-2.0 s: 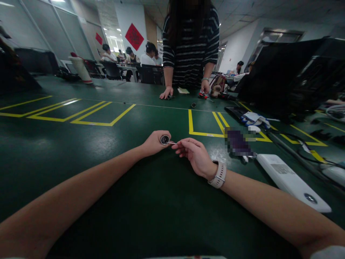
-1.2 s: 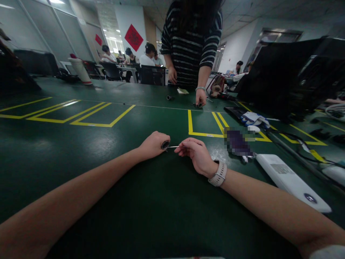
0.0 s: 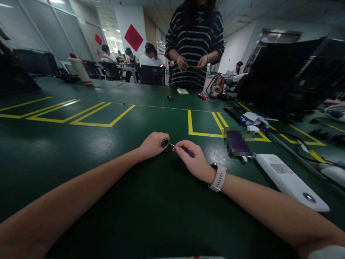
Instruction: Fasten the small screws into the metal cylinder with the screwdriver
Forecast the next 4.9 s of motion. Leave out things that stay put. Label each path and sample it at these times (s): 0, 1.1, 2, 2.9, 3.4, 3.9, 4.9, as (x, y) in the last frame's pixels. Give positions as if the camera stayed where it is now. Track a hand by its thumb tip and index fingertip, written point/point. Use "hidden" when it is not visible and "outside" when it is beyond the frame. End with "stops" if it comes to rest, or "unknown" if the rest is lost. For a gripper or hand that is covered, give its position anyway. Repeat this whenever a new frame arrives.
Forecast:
purple-handled screwdriver: (183, 149) (181, 151) (178, 144) (177, 143) (178, 158) (177, 144) (178, 144)
right hand: (176, 148)/(172, 152) (175, 151)/(169, 153) (180, 142)/(175, 147) (183, 139)/(178, 143) (172, 156)/(170, 159) (183, 139)/(179, 144) (184, 140)/(179, 144)

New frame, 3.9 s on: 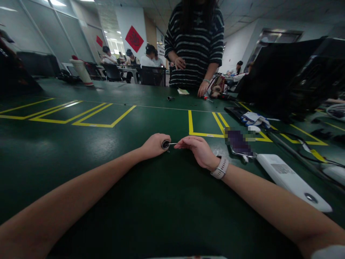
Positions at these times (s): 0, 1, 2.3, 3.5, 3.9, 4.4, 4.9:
right hand: (184, 139)/(180, 144) (185, 140)/(180, 144) (185, 143)/(182, 148) (176, 151)/(169, 148) (180, 145)/(175, 150) (184, 141)/(179, 144) (184, 141)/(180, 146)

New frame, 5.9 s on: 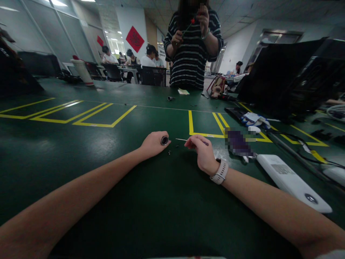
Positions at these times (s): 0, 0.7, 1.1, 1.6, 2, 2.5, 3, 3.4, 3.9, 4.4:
black metal cylinder with silver rim: (164, 140) (152, 126) (160, 127) (167, 147) (168, 150) (170, 151) (173, 157) (172, 161) (171, 162) (170, 156)
purple-handled screwdriver: (190, 141) (166, 169) (184, 188) (198, 161) (199, 162) (199, 174) (197, 184) (195, 187) (199, 184) (203, 161)
left hand: (170, 142)/(165, 143) (159, 125)/(154, 124) (168, 128)/(164, 124) (168, 150)/(170, 140) (169, 153)/(172, 142) (172, 155)/(173, 145) (174, 161)/(176, 150) (176, 162)/(176, 153) (174, 162)/(176, 154) (176, 160)/(174, 150)
right hand: (189, 139)/(186, 144) (168, 174)/(158, 170) (185, 196)/(176, 196) (195, 154)/(194, 162) (194, 156)/(194, 164) (188, 174)/(190, 179) (189, 184)/(184, 182) (185, 184)/(182, 184) (189, 185)/(186, 187) (197, 156)/(198, 167)

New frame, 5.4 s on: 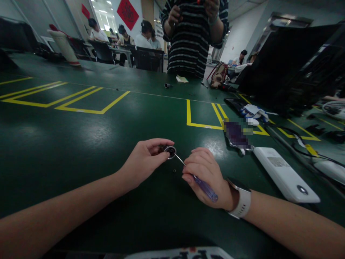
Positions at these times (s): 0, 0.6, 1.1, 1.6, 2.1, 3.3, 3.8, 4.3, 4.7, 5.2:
black metal cylinder with silver rim: (169, 152) (168, 153) (163, 142) (165, 141) (167, 143) (169, 154) (169, 155) (164, 142) (163, 125) (158, 125)
purple-handled screwdriver: (196, 179) (193, 183) (201, 155) (196, 156) (203, 167) (195, 180) (195, 182) (198, 160) (194, 139) (181, 134)
small screw: (175, 170) (175, 170) (175, 170) (175, 170) (173, 152) hidden hidden hidden hidden hidden
left hand: (174, 155)/(176, 145) (174, 153)/(175, 146) (169, 148)/(167, 134) (170, 145)/(167, 134) (171, 147)/(169, 137) (171, 153)/(176, 145) (171, 154)/(177, 146) (168, 152)/(172, 134) (167, 133)/(165, 125) (166, 130)/(162, 127)
right hand: (184, 176)/(183, 176) (179, 178)/(179, 178) (197, 150)/(195, 160) (188, 152)/(189, 163) (195, 167)/(190, 172) (184, 178)/(181, 179) (182, 178)/(179, 179) (190, 161)/(185, 165) (185, 136)/(185, 140) (176, 132)/(176, 131)

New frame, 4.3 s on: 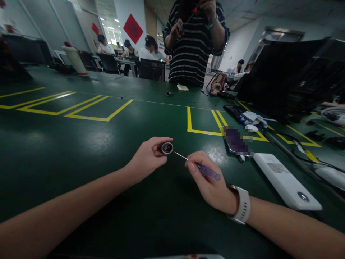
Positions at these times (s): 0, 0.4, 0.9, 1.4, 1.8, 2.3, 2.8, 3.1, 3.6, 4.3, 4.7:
black metal cylinder with silver rim: (167, 148) (165, 132) (160, 132) (162, 134) (162, 135) (162, 134) (160, 133) (160, 133) stops
purple-handled screwdriver: (198, 165) (194, 145) (182, 140) (180, 142) (182, 142) (182, 143) (179, 139) (179, 140) (178, 141) (178, 140) (181, 141)
left hand: (170, 158)/(173, 141) (169, 140)/(167, 132) (168, 137)/(164, 134) (170, 138)/(166, 137) (171, 140)/(165, 138) (171, 139)/(165, 138) (172, 137)/(165, 136) (168, 134)/(163, 136) (169, 135)/(164, 137) (170, 138)/(165, 138) (168, 138)/(165, 138)
right hand: (190, 166)/(186, 170) (186, 142)/(185, 146) (178, 139)/(178, 138) (173, 140)/(173, 141) (177, 141)/(175, 141) (178, 141)/(177, 143) (180, 138)/(178, 139) (179, 138)/(178, 141) (180, 139)/(178, 141) (182, 137)/(180, 139) (185, 137)/(184, 140)

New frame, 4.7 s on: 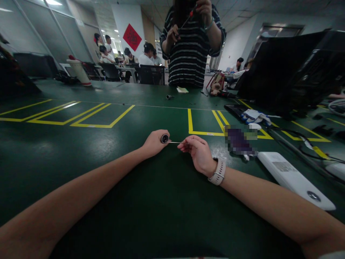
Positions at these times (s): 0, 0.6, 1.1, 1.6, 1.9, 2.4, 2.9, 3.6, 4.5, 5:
right hand: (186, 140)/(185, 142) (187, 139)/(185, 144) (176, 150)/(174, 153) (180, 144)/(177, 149) (178, 147)/(176, 152) (179, 147)/(176, 152) (185, 139)/(183, 143) (183, 142)/(181, 146) (186, 140)/(184, 145) (184, 143)/(183, 149)

